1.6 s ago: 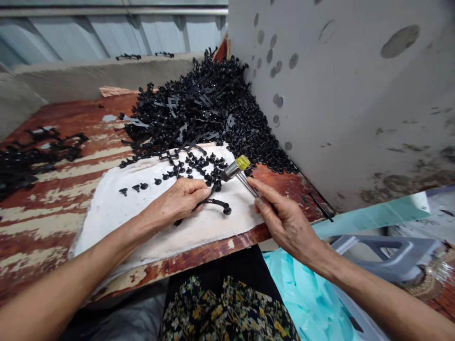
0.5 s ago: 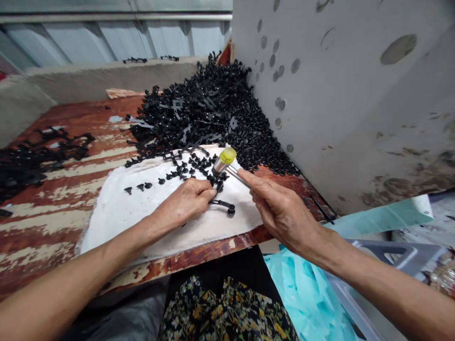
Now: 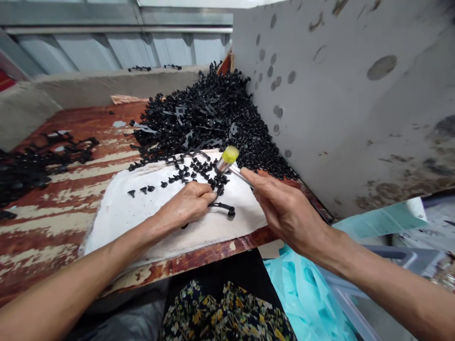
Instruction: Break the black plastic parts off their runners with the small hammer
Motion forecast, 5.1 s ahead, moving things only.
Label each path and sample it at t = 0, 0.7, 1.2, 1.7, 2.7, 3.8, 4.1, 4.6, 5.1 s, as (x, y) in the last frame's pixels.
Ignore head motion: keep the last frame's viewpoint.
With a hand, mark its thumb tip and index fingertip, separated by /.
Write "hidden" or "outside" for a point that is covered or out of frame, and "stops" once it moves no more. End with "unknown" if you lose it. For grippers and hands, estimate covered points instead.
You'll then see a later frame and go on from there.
small hammer with yellow and black tips: (240, 175) (233, 185) (242, 186) (272, 211) (273, 198) stops
black branched plastic runner: (212, 203) (212, 201) (208, 199) (136, 240) hidden hidden hidden hidden hidden
bunch of small black plastic pins: (192, 171) (192, 171) (192, 171) (192, 171) (207, 171) (196, 168) (197, 177) (199, 181) (193, 179)
left hand: (215, 195)/(204, 206) (216, 196)/(205, 207) (217, 192)/(203, 205) (135, 220)/(148, 234) (190, 169)/(196, 161) (221, 200)/(225, 177) (190, 233)/(202, 211) (189, 204)/(194, 185) (172, 210)/(174, 178)
right hand: (259, 194)/(238, 171) (258, 202)/(234, 179) (253, 199)/(239, 183) (257, 190)/(261, 188) (267, 187)/(264, 182) stops

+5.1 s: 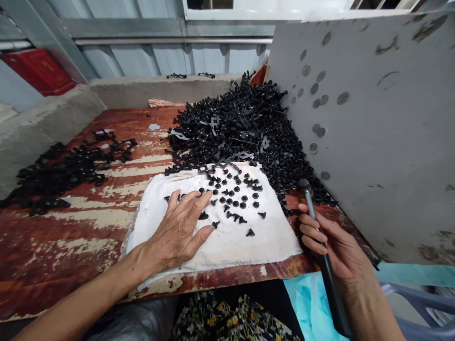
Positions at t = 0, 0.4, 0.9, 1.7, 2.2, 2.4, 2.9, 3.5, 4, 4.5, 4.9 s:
small hammer with yellow and black tips: (316, 227) (316, 227) (315, 227) (314, 226) (311, 223) (312, 221) (312, 220) (313, 219) (315, 222) (323, 243) (260, 258)
black branched plastic runner: hidden hidden hidden hidden hidden hidden hidden hidden (194, 160) (184, 205) (199, 243)
left hand: (208, 224)/(214, 192) (212, 230)/(216, 214) (196, 235)/(206, 214) (196, 244)/(206, 221) (198, 192)/(203, 198) (194, 195)/(199, 202) (206, 180)/(208, 183) (202, 169)/(208, 168) (188, 162)/(199, 158) (187, 208)/(196, 183) (229, 293)/(258, 288)
right hand: (313, 216)/(306, 209) (312, 217)/(305, 209) (312, 216)/(304, 209) (310, 217)/(301, 209) (307, 221)/(301, 210) (307, 220)/(302, 210) (309, 216)/(300, 209) (313, 214)/(302, 209) (313, 222)/(304, 211) (305, 242)/(300, 232) (241, 265)/(240, 268)

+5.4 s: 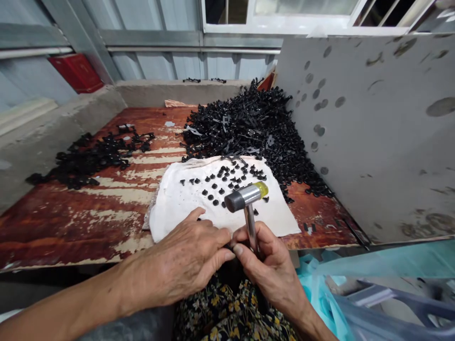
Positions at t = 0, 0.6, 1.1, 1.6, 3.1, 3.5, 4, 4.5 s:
small hammer with yellow and black tips: (252, 237) (248, 212) (246, 211) (226, 212) (257, 218) (256, 218) (257, 219) (253, 217)
black branched plastic runner: (232, 246) (195, 219) (200, 227) (212, 239) (206, 212) stops
left hand: (225, 253)/(229, 257) (201, 210)/(196, 221) (204, 217)/(200, 228) (214, 230)/(217, 241) (213, 207)/(207, 206) (214, 208)/(208, 207) (213, 207)/(207, 206) (213, 206)/(207, 202)
right hand: (233, 242)/(236, 244) (254, 224)/(246, 207) (244, 221)/(237, 221) (215, 220)/(220, 223) (246, 222)/(247, 224) (247, 224)/(247, 225) (248, 223)/(247, 226) (250, 223)/(243, 224)

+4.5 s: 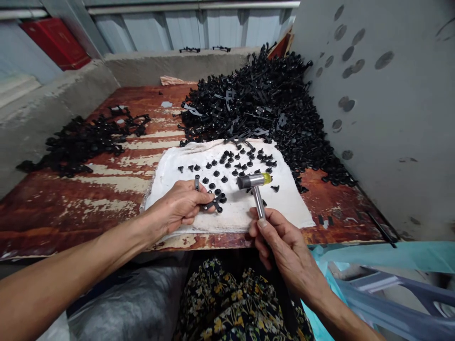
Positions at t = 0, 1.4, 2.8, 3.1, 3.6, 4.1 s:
small hammer with yellow and black tips: (260, 209) (256, 195) (251, 194) stops
black branched plastic runner: (208, 203) (209, 205) (197, 218) (204, 216) (206, 212) (208, 212)
left hand: (213, 196)/(206, 192) (218, 199)/(208, 198) (212, 197)/(205, 206) (220, 196)/(210, 212) stops
right hand: (256, 217)/(248, 217) (271, 223)/(250, 188) (245, 202)/(245, 206) stops

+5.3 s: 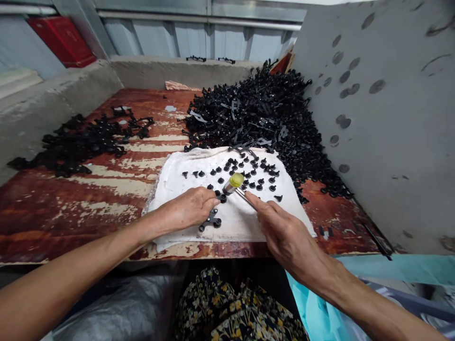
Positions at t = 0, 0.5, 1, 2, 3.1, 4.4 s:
small hammer with yellow and black tips: (245, 197) (254, 204) (254, 199) (259, 197) stops
black branched plastic runner: (212, 216) (213, 216) (227, 213) (206, 203) stops
left hand: (219, 199)/(209, 210) (221, 201)/(208, 212) (218, 200)/(215, 206) (215, 191)/(206, 203) stops
right hand: (267, 223)/(244, 193) (261, 217)/(247, 201) (238, 207)/(244, 209) (251, 206)/(250, 212) stops

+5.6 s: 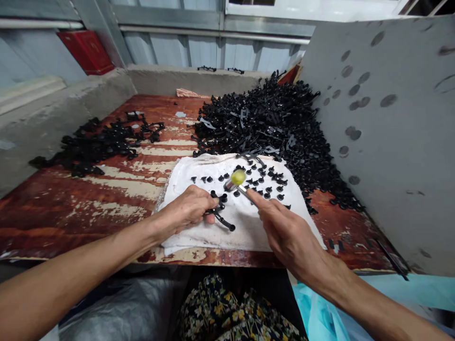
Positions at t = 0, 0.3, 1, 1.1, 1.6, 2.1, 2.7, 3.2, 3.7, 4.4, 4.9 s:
small hammer with yellow and black tips: (249, 196) (249, 197) (253, 204) (253, 209) (273, 232) (270, 231) (259, 205) (251, 203) (263, 235) (261, 244) (260, 242)
black branched plastic runner: (217, 211) (217, 212) (219, 219) (217, 227) (232, 251) (232, 248) (226, 231) (215, 221) (216, 209) stops
left hand: (219, 200)/(211, 214) (220, 202)/(212, 215) (209, 194)/(199, 205) (207, 181)/(200, 192) (221, 184)/(227, 188) (218, 191)/(219, 193) (227, 218)/(217, 223) (221, 207)/(215, 219) (219, 196)/(209, 206) stops
right hand: (267, 219)/(244, 189) (266, 225)/(243, 194) (244, 215)/(244, 219) (243, 219)/(243, 222) (265, 247)/(258, 246) (264, 242)/(256, 242) (248, 217)/(248, 221) (245, 212)/(241, 215) (263, 245)/(261, 265) (261, 249)/(256, 238) (262, 250)/(255, 237)

